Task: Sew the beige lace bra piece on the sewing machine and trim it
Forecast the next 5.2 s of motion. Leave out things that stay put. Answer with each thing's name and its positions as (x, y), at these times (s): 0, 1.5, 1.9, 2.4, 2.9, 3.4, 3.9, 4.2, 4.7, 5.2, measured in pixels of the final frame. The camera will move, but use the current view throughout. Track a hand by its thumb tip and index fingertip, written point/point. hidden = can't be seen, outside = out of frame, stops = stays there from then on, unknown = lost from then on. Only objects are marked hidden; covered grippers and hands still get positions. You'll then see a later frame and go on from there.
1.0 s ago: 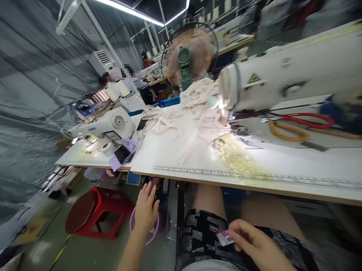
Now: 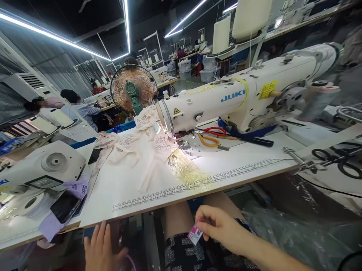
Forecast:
pink razor blade wrapper: (195, 234) (168, 156) (169, 156) (169, 159) (169, 161) (172, 161) (171, 161) (195, 157) (239, 141) (239, 141)
printed inner paper wrapper: hidden hidden hidden hidden hidden hidden (175, 156) (244, 163) (250, 175) (208, 174)
left hand: (126, 241)/(111, 226) (169, 150)/(170, 157) (166, 156)/(166, 153) (166, 158)/(168, 158) (170, 158)/(168, 162) (168, 155)/(166, 158) (170, 158)/(169, 159) (203, 158)/(199, 154) (243, 166)/(235, 167) (210, 174)/(203, 174)
right hand: (195, 225)/(200, 227) (170, 152)/(173, 153) (169, 154)/(173, 155) (168, 156)/(170, 156) (170, 156)/(169, 157) (174, 156)/(172, 157) (180, 156)/(181, 158) (249, 161)/(250, 170) (259, 176)/(253, 179) (214, 178)/(212, 182)

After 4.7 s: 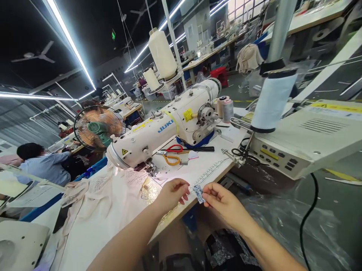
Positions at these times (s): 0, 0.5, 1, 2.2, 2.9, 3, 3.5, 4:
printed inner paper wrapper: (199, 193) (170, 204) (169, 206) (176, 209) (183, 209) (183, 208) (183, 197) (162, 185)
razor blade: hidden hidden hidden hidden (183, 206) (183, 205) (183, 193) (188, 178)
left hand: (191, 186)/(189, 188) (170, 205)/(167, 205) (167, 211)/(170, 204) (175, 206)/(173, 203) (181, 209)/(177, 207) (183, 208)/(178, 206) (180, 198)/(178, 195) (161, 185)/(159, 193)
right hand: (201, 194)/(203, 195) (175, 207)/(175, 211) (173, 210)/(172, 213) (181, 208)/(179, 212) (187, 204)/(186, 204) (188, 204)/(184, 203) (188, 196)/(185, 195) (188, 181)/(190, 179)

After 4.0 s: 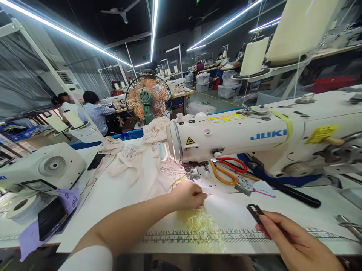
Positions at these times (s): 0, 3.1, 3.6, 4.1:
printed inner paper wrapper: (208, 196) hidden hidden (245, 180)
right hand: (258, 220)/(255, 216) (193, 174)/(192, 178) (197, 173)/(198, 174) (200, 172)/(201, 173)

